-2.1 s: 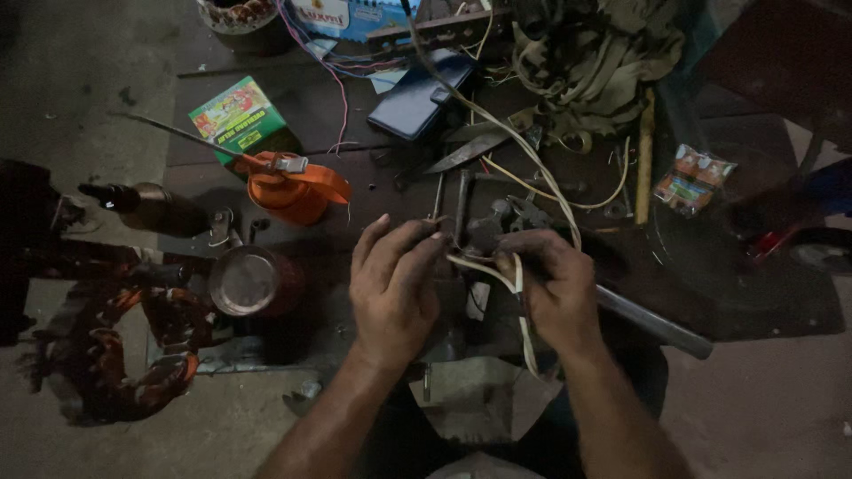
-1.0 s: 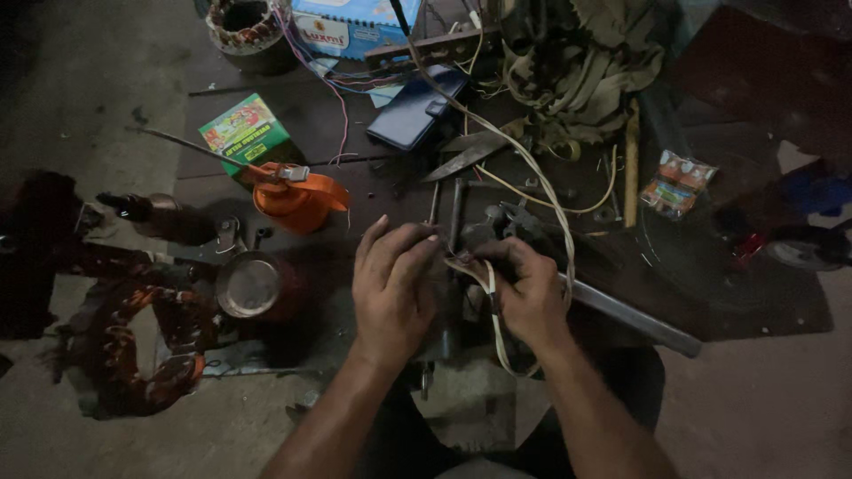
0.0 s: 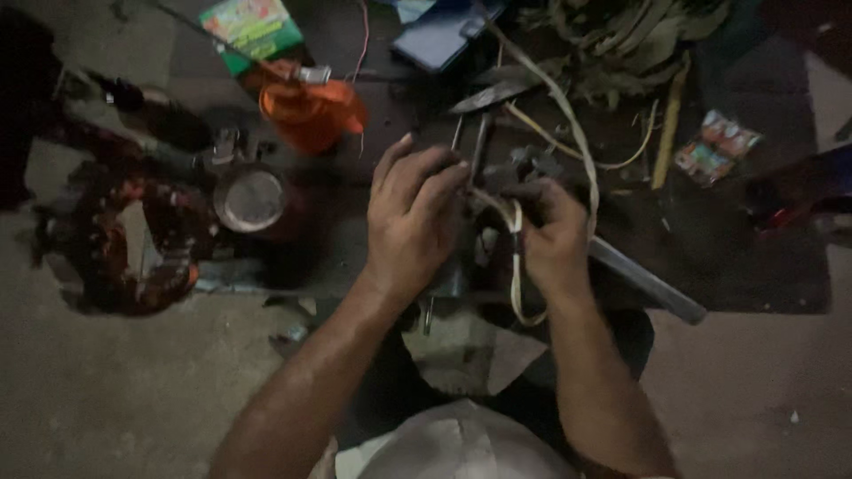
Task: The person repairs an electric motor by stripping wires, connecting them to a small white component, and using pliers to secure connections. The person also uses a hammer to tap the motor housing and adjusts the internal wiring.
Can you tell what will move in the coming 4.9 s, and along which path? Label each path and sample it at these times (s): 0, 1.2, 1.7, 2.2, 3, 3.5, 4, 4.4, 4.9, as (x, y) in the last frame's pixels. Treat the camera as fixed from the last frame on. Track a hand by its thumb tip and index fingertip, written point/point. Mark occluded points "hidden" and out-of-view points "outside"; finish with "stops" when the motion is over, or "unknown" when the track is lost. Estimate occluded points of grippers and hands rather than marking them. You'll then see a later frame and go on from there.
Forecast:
twisted cream power cable: (592, 200) (574, 221) (576, 227) (608, 219) (630, 195) (637, 233) (660, 239) (645, 234) (631, 233)
small gray cylindrical motor: (447, 246) (441, 248) (444, 247) (468, 251) (465, 254) (458, 235) (453, 230) stops
left hand: (456, 187)/(462, 168) (458, 182)/(465, 169) (454, 184)/(460, 172) (462, 183)/(474, 173) (474, 216)/(451, 162) (480, 272)/(399, 179) (413, 280)/(397, 271) (421, 290)/(418, 310) (425, 292)/(414, 292)
right hand: (505, 199)/(508, 192) (439, 353)/(436, 318) (440, 360)/(433, 321) (548, 279)/(557, 250) (632, 278)/(628, 256) (755, 344)/(744, 326) (759, 380)/(745, 367) (729, 368)/(721, 355) (615, 377)/(631, 374)

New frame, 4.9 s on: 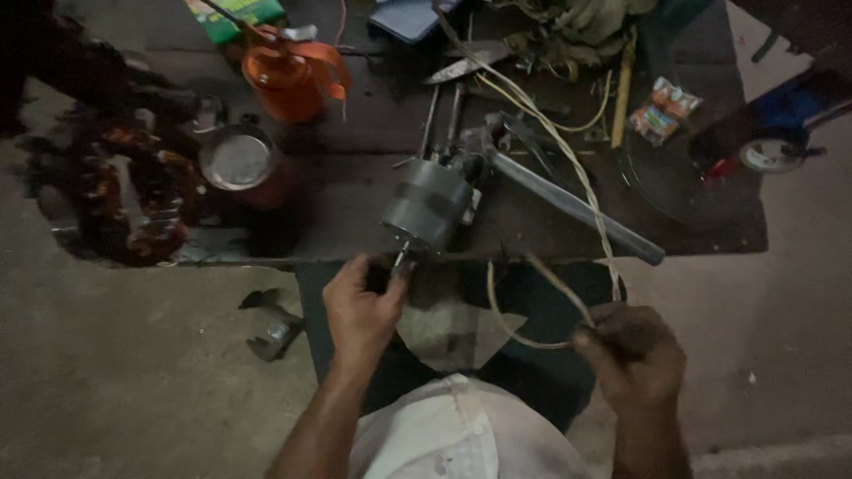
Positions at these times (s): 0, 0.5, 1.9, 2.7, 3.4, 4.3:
right hand: (583, 333)/(597, 327) (540, 346)/(550, 312) (532, 332)/(541, 292) (530, 328)/(539, 291) (536, 329)/(542, 290) (540, 327)/(545, 287)

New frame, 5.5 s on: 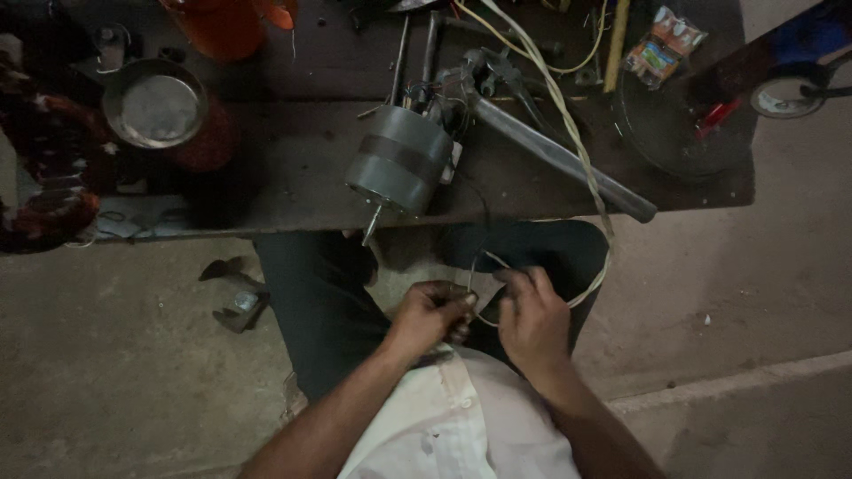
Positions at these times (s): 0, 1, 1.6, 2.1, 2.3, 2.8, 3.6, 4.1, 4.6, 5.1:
twisted cream power cable: (583, 160) (588, 156) (590, 157) (590, 156) (592, 155) (589, 123) (584, 144) (574, 155) (569, 163) (580, 163)
left hand: (472, 299)/(474, 306) (474, 306)/(476, 303) (475, 304)/(477, 301) (475, 304)/(478, 299) (477, 302)/(479, 297) (429, 279)/(433, 269) (372, 243)/(372, 249) (371, 238)/(352, 228) (395, 292)/(403, 301) (478, 295)/(485, 293)
right hand: (509, 290)/(504, 274) (474, 294)/(493, 279) (477, 292)/(494, 280) (477, 290)/(495, 282) (478, 287)/(494, 279) (486, 296)/(512, 281) (522, 320)/(544, 306) (469, 314)/(508, 278) (505, 296)/(538, 282) (507, 295)/(514, 270)

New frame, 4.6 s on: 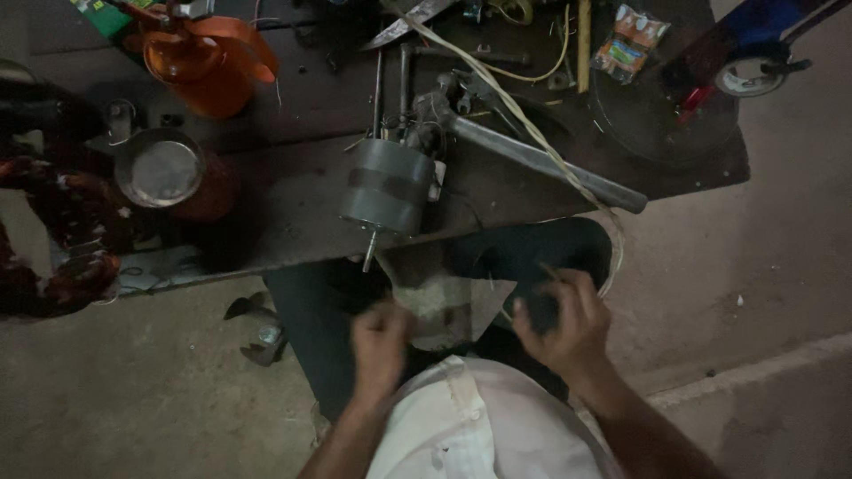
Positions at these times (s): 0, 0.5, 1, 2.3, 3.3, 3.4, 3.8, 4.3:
twisted cream power cable: (559, 162) (572, 161) (579, 166) (591, 147) (571, 95) (566, 88) (557, 70) (551, 74)
left hand: (406, 305)/(415, 313) (487, 300)/(495, 298) (480, 295)/(490, 297) (462, 226)/(477, 209) (412, 187)/(419, 167) (408, 185)/(412, 165) (413, 186)/(416, 169) (411, 188)/(414, 174)
right hand: (512, 299)/(543, 282) (514, 298)/(518, 272) (493, 305)/(497, 287) (552, 286)/(562, 312) (539, 241)/(563, 216) (533, 231)/(555, 200) (541, 221)/(557, 186) (548, 221)/(550, 193)

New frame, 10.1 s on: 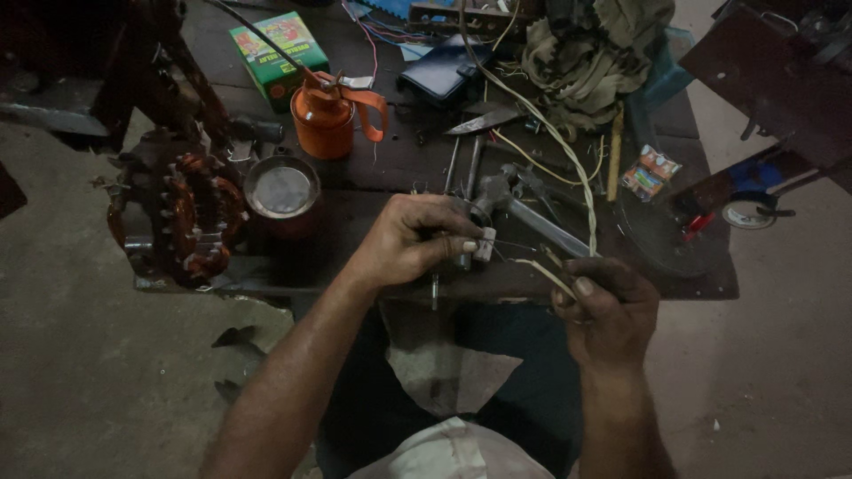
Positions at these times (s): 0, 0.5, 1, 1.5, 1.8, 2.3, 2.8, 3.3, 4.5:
twisted cream power cable: (586, 184) (585, 185) (589, 185) (585, 186) (584, 187) (585, 189) (586, 190) (582, 189) (708, 238)
small gray cylindrical motor: (445, 242) (445, 243) (446, 241) (445, 242) (446, 243) (447, 245) (447, 244) (446, 244) (485, 241)
left hand: (471, 246)/(477, 237) (469, 246)/(475, 240) (471, 248)/(478, 237) (472, 248)/(480, 239) (473, 248)/(480, 239) (473, 250)/(480, 240) (472, 251)/(479, 242) (472, 249)/(477, 242) (541, 306)/(535, 293)
right hand: (583, 284)/(576, 265) (581, 284)/(573, 268) (579, 285)/(572, 270) (580, 286)/(571, 271) (579, 287)/(571, 270) (579, 285)/(571, 270) (585, 287)/(574, 274) (587, 284)/(576, 272) (732, 337)/(737, 339)

